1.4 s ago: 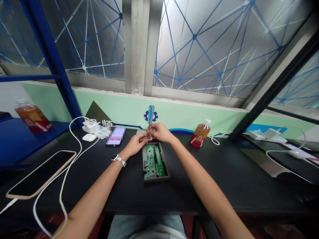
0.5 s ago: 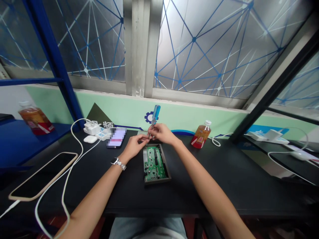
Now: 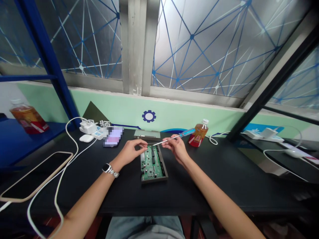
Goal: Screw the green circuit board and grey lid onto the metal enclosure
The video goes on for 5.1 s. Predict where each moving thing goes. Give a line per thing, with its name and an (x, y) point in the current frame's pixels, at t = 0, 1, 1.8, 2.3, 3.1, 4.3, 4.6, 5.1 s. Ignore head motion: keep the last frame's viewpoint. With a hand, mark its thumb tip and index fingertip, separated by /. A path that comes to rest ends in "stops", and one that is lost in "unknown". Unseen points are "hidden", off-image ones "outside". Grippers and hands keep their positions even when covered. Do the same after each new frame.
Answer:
blue-handled screwdriver: (178, 136) (174, 143) (178, 142) (179, 141) (176, 139) (168, 140) stops
green circuit board: (152, 163) (152, 163) (152, 163) (152, 163) (152, 163) (152, 160) (151, 160) (152, 151)
left hand: (148, 148)/(148, 146) (150, 146)/(151, 146) (140, 141)/(141, 141) (131, 148)/(132, 146) (137, 144)/(138, 142) (148, 140)/(147, 144) (148, 140)/(147, 143) (152, 139)/(155, 141)
right hand: (168, 139)/(173, 138) (166, 144)/(167, 143) (170, 138)/(172, 143) (171, 138)/(172, 144) (173, 141)/(174, 146) (153, 155)/(158, 154) (151, 154)/(155, 154) (154, 145)/(157, 150)

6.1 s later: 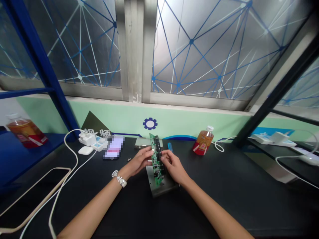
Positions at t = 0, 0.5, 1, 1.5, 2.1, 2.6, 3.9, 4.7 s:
green circuit board: (157, 160) (155, 159) (152, 156) (153, 158) (153, 159) (159, 164) (158, 158) (154, 166)
left hand: (155, 153)/(160, 149) (150, 151)/(154, 150) (145, 152)/(148, 152) (147, 151)/(151, 149) (147, 151)/(152, 152) (146, 162)/(144, 160) (145, 164)/(151, 156) (145, 171)/(145, 172)
right hand: (162, 157)/(161, 156) (161, 157)/(161, 158) (160, 163)/(161, 151) (156, 180)/(156, 150) (154, 181)/(158, 151) (171, 163)/(165, 153) (174, 154)/(167, 168) (178, 162)/(179, 169)

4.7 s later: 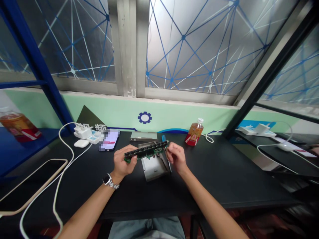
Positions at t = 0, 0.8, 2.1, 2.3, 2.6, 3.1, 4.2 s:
left hand: (138, 156)/(138, 157) (135, 148)/(133, 147) (148, 151)/(150, 144) (144, 149)/(147, 142) (138, 146)/(140, 143) (140, 145)/(142, 143) (144, 148)/(145, 139)
right hand: (168, 148)/(170, 154) (160, 152)/(165, 157) (150, 159)/(145, 155) (152, 155)/(149, 152) (155, 152)/(155, 149) (148, 172)/(151, 143) (147, 174)/(147, 170)

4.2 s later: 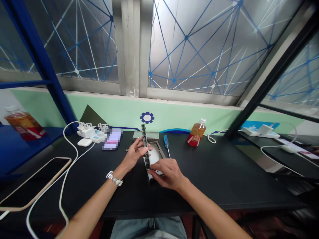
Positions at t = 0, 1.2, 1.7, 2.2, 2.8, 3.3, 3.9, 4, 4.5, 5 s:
green circuit board: (146, 150) (145, 150) (151, 149) (152, 150) (151, 148) (150, 149) (153, 154) (155, 156) (157, 159) (140, 149)
left hand: (148, 148)/(147, 139) (148, 146)/(145, 139) (151, 152)/(148, 139) (143, 149)/(146, 144) (145, 145)/(142, 149) (147, 146)/(147, 145) (148, 149)/(152, 147) (148, 151)/(151, 143) (156, 168)/(160, 148) (133, 141)/(146, 141)
right hand: (151, 174)/(151, 169) (151, 174)/(150, 172) (152, 167)/(155, 151) (162, 150)/(160, 144) (160, 157)/(155, 151) (155, 161)/(155, 157) (155, 160)/(156, 159) (157, 158)/(158, 160) (161, 156)/(158, 157) (156, 158)/(156, 155)

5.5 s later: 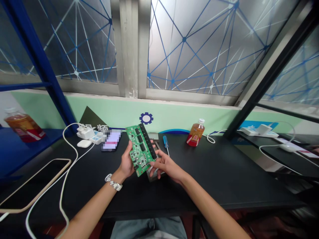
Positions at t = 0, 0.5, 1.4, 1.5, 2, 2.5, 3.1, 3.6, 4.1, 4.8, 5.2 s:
green circuit board: (141, 149) (142, 149) (145, 152) (145, 149) (144, 144) (143, 146) (143, 146) (143, 147) (142, 147) (148, 146) (150, 150)
right hand: (151, 164)/(152, 158) (149, 165)/(154, 157) (151, 161)/(152, 161) (154, 159)/(156, 158) (153, 164)/(152, 151) (150, 172)/(147, 158) (152, 172)/(150, 170) (152, 174)/(149, 173) (151, 174)/(148, 172) (157, 158)/(157, 152) (163, 153)/(161, 157)

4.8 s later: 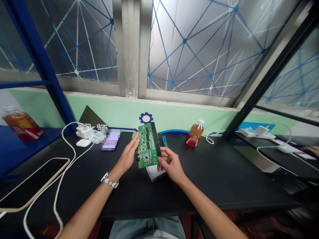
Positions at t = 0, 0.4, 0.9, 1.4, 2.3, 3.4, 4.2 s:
green circuit board: (149, 145) (150, 150) (151, 149) (152, 149) (154, 146) (147, 159) (151, 155)
left hand: (139, 141)/(140, 133) (139, 147)/(142, 143) (144, 146)/(146, 143) (156, 165)/(152, 141) (149, 156)/(146, 135) (148, 150)/(145, 145) (139, 142)/(143, 142)
right hand: (157, 158)/(157, 151) (163, 153)/(161, 156) (166, 155)/(157, 175) (162, 164)/(155, 166) (153, 152)/(159, 153) (148, 159)/(147, 153) (150, 158)/(147, 155)

